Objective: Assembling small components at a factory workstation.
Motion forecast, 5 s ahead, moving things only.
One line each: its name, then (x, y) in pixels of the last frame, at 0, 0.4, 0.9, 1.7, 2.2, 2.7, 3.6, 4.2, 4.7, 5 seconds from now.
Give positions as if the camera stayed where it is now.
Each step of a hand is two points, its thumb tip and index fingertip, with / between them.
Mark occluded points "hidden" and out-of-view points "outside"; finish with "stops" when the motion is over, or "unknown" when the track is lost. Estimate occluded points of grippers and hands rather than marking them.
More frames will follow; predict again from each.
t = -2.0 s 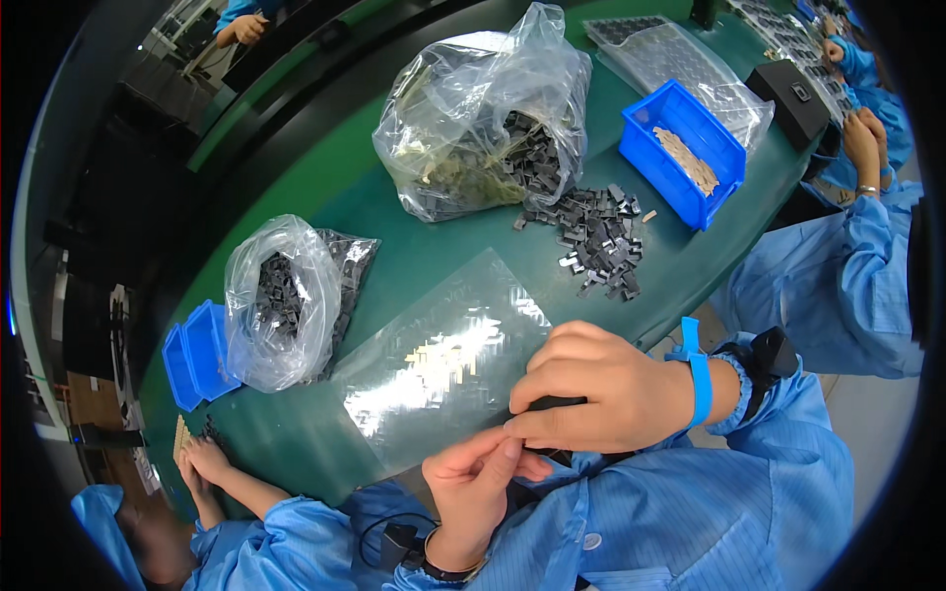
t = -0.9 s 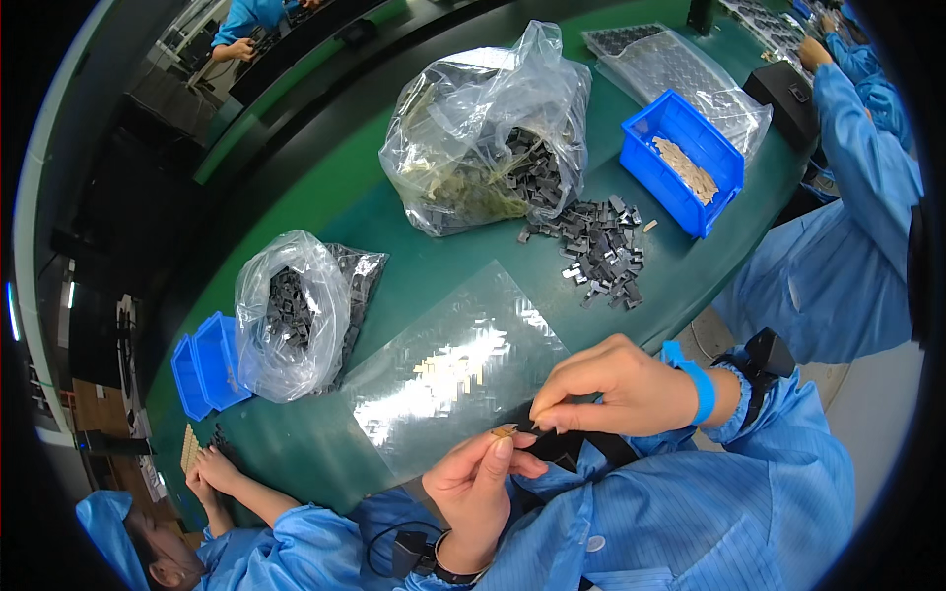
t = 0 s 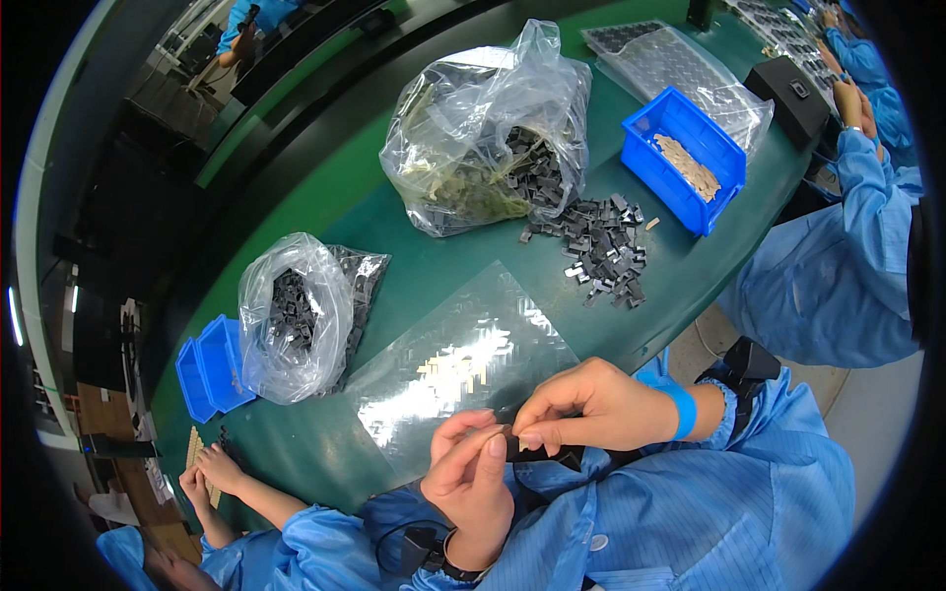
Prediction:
small black adhesive flex strip: (510, 433) (508, 425) (493, 433) (461, 476) (439, 503) (472, 408) (476, 422) (485, 468) (525, 479) (539, 453)
beige backing paper scrap: (525, 442) (517, 436) (504, 439) (507, 380) (509, 327) (577, 244) (651, 142) hidden hidden hidden
left hand: (501, 439)/(495, 425) (511, 437)/(507, 425) (485, 436)/(496, 431) (458, 467)/(451, 467) (441, 510)/(448, 515) (473, 455)/(473, 450) (485, 456)/(484, 448) (488, 476)/(498, 483) (517, 497)/(533, 489) (526, 469)/(551, 458)
right hand: (532, 435)/(520, 436) (527, 433)/(511, 431) (515, 437)/(499, 430) (715, 136)/(716, 126) (516, 319)/(514, 310) (548, 328)/(548, 324) (668, 160)/(660, 148) (603, 327)/(600, 316) (547, 476)/(539, 468) (562, 451)/(562, 442)

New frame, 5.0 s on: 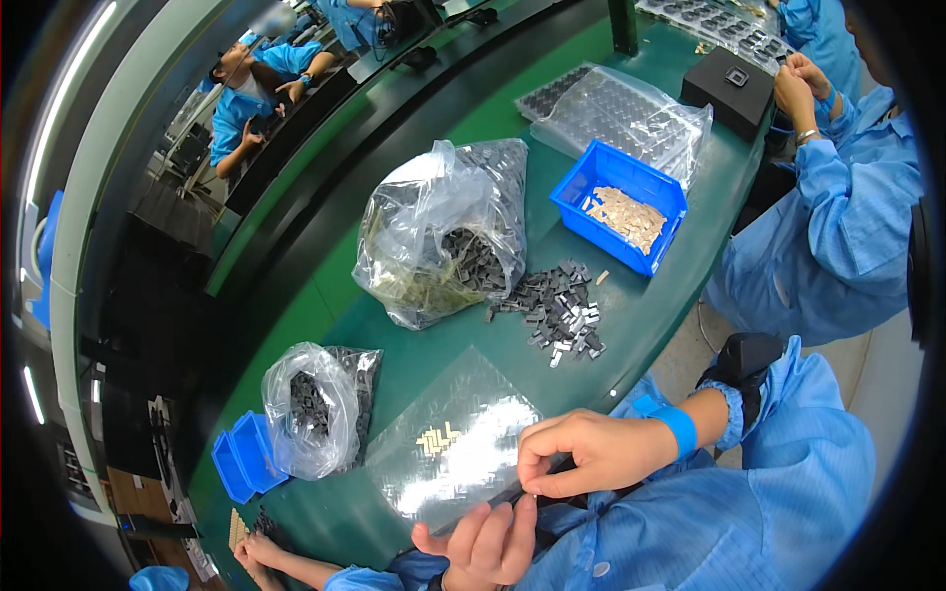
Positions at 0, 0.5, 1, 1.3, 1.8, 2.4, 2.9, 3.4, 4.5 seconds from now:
small black adhesive flex strip: (519, 496) (574, 372) (593, 359) (592, 354) (503, 482) (502, 477) stops
black plastic clip: hidden hidden hidden (487, 331) (488, 472) (498, 474) (505, 475) stops
left hand: (515, 511)/(527, 499) (505, 356)/(485, 333) (499, 326)/(492, 329) (489, 339)/(486, 332) (511, 488)/(494, 444) (500, 521)/(506, 489) (502, 493)/(494, 469) (516, 488)/(499, 467) (518, 491)/(503, 470)
right hand: (534, 493)/(538, 486) (588, 378)/(591, 372) (603, 360)/(608, 353) (604, 359)/(610, 351) (521, 495)/(503, 470) (518, 519)/(488, 505) (520, 473)/(514, 465) (515, 468)/(513, 466) (516, 476)/(515, 467)

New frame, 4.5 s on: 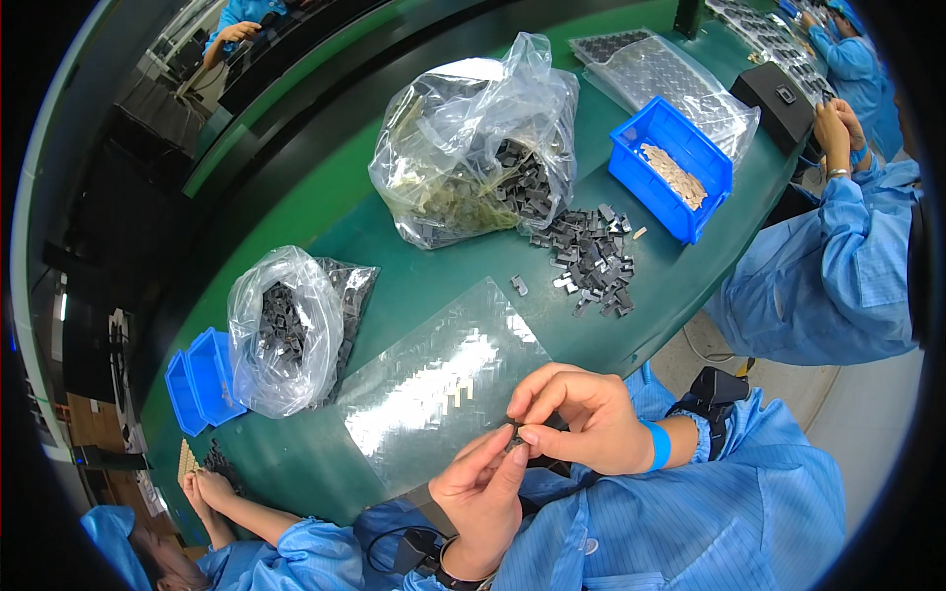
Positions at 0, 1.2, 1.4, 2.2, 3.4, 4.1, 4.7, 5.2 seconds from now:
clear plastic sheet with adhesive strips: (443, 384) (443, 384) (443, 384) (443, 384) (443, 384) (444, 414) (439, 425) (442, 432)
small black adhesive flex strip: (514, 434) (517, 460) (518, 465) (506, 438) hidden hidden hidden hidden
black plastic clip: (513, 439) (514, 461) (515, 466) (506, 441) hidden hidden hidden hidden
left hand: (520, 454)/(506, 429) (515, 470)/(484, 430) (517, 468)/(486, 427) (490, 453)/(496, 427) (271, 399)/(234, 375) (477, 488)/(435, 442) (497, 493)/(450, 453) (497, 497)/(456, 468)
right hand: (529, 438)/(530, 428) (532, 462)/(522, 449) (535, 461)/(526, 458) (515, 438)/(521, 440) (537, 465)/(521, 455) (535, 489)/(527, 480) (500, 454)/(491, 432) (490, 445)/(492, 434)

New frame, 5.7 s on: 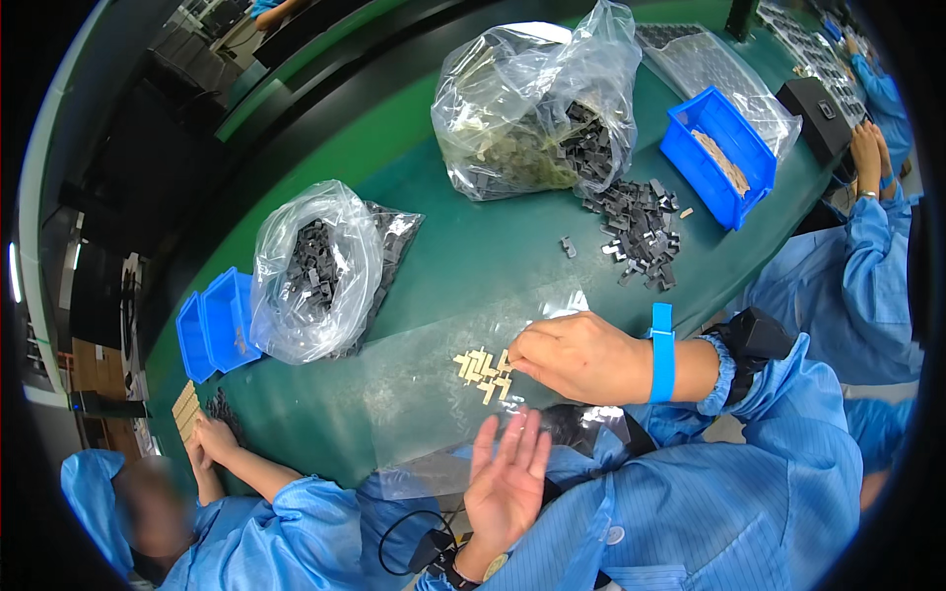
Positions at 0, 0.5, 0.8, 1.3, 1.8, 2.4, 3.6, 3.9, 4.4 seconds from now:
clear plastic sheet with adhesive strips: (476, 378) (475, 358) (523, 335) stops
small black adhesive flex strip: hidden (526, 366) (545, 399) (552, 436) (550, 413) (551, 425) (646, 356) (670, 334) (599, 397)
left hand: (505, 458)/(491, 417) (551, 414)/(603, 408) (592, 476)/(618, 450) (536, 442)/(549, 430) (532, 422)/(524, 409) (550, 429)/(545, 410) (723, 113)/(715, 99) (657, 258)/(662, 222) (590, 415)/(593, 392)
right hand: (523, 367)/(528, 357) (545, 376)/(537, 367) (580, 419)/(568, 406) (572, 429)/(572, 410) (571, 423)/(575, 411) (566, 429)/(570, 422) (617, 415)/(617, 407) (687, 341)/(683, 336) (624, 400)/(625, 387)

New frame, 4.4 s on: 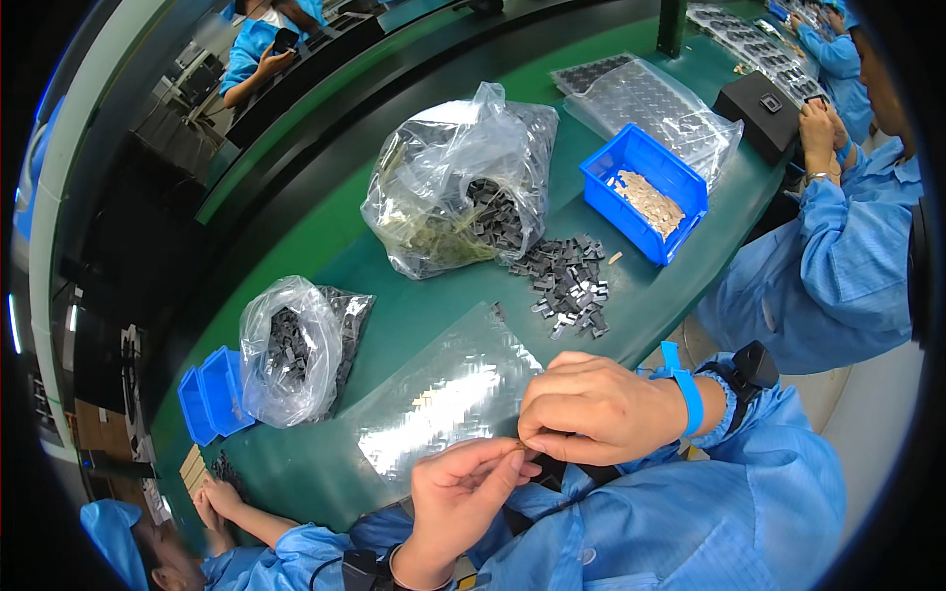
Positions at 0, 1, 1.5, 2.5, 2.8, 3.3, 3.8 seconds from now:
small black adhesive flex strip: (522, 445) (518, 426) (507, 464) (499, 470) (498, 437) (506, 431) (517, 415)
left hand: (520, 460)/(524, 440) (516, 443)/(514, 425) (496, 471)/(502, 457) (489, 476)/(497, 469) (495, 454)/(493, 436) (501, 458)/(501, 447) (514, 443)/(515, 429)
right hand: (538, 448)/(539, 437) (534, 429)/(541, 423) (639, 294)/(637, 285) (676, 197)/(673, 188) (631, 273)/(631, 266) (521, 442)/(514, 441) (531, 423)/(525, 418)

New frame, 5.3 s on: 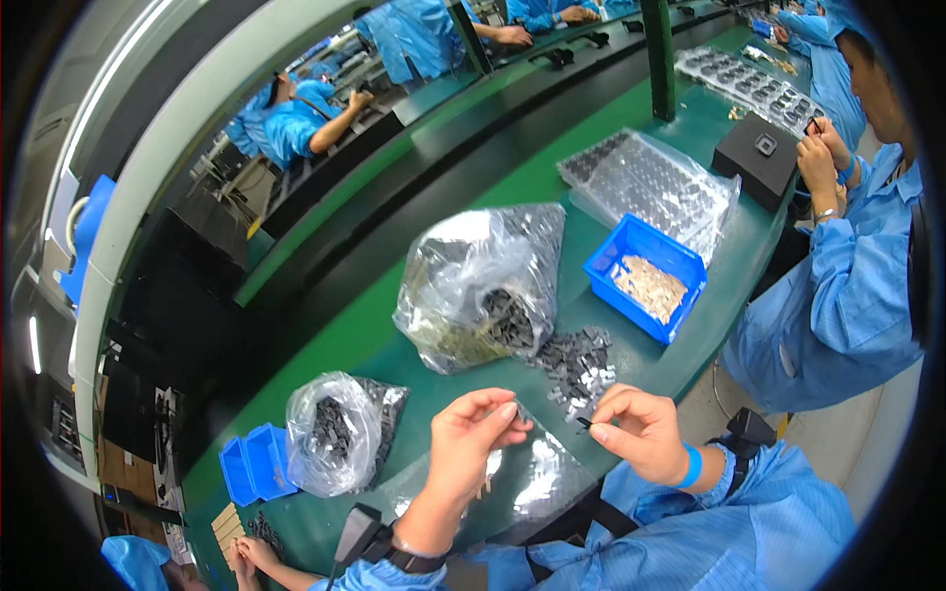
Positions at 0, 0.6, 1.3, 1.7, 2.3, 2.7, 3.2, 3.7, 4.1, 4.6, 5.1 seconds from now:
small black adhesive flex strip: (584, 423) (511, 513) (509, 501) (511, 501) (511, 500) (510, 499) (513, 500) (514, 503) (511, 505) (510, 505) (504, 505)
black plastic clip: (520, 414) (508, 527) (505, 511) (504, 508) (507, 506) (507, 507) (509, 509) (510, 509) (507, 511) (506, 507) (499, 509)
left hand: (508, 408)/(512, 402) (504, 526)/(505, 508) (499, 524)/(500, 504) (515, 522)/(504, 500) (516, 521)/(506, 500) (517, 521)/(507, 501) (519, 524)/(507, 502) (521, 524)/(508, 504) (520, 525)/(508, 506) (508, 521)/(503, 500) (503, 521)/(495, 504)
right hand: (590, 438)/(591, 426) (521, 535)/(514, 507) (521, 519)/(514, 502) (521, 509)/(517, 503) (520, 508)/(522, 503) (520, 509)/(523, 502) (518, 510)/(528, 502) (516, 512)/(530, 504) (516, 514)/(529, 506) (520, 506)/(522, 503) (515, 511)/(519, 501)

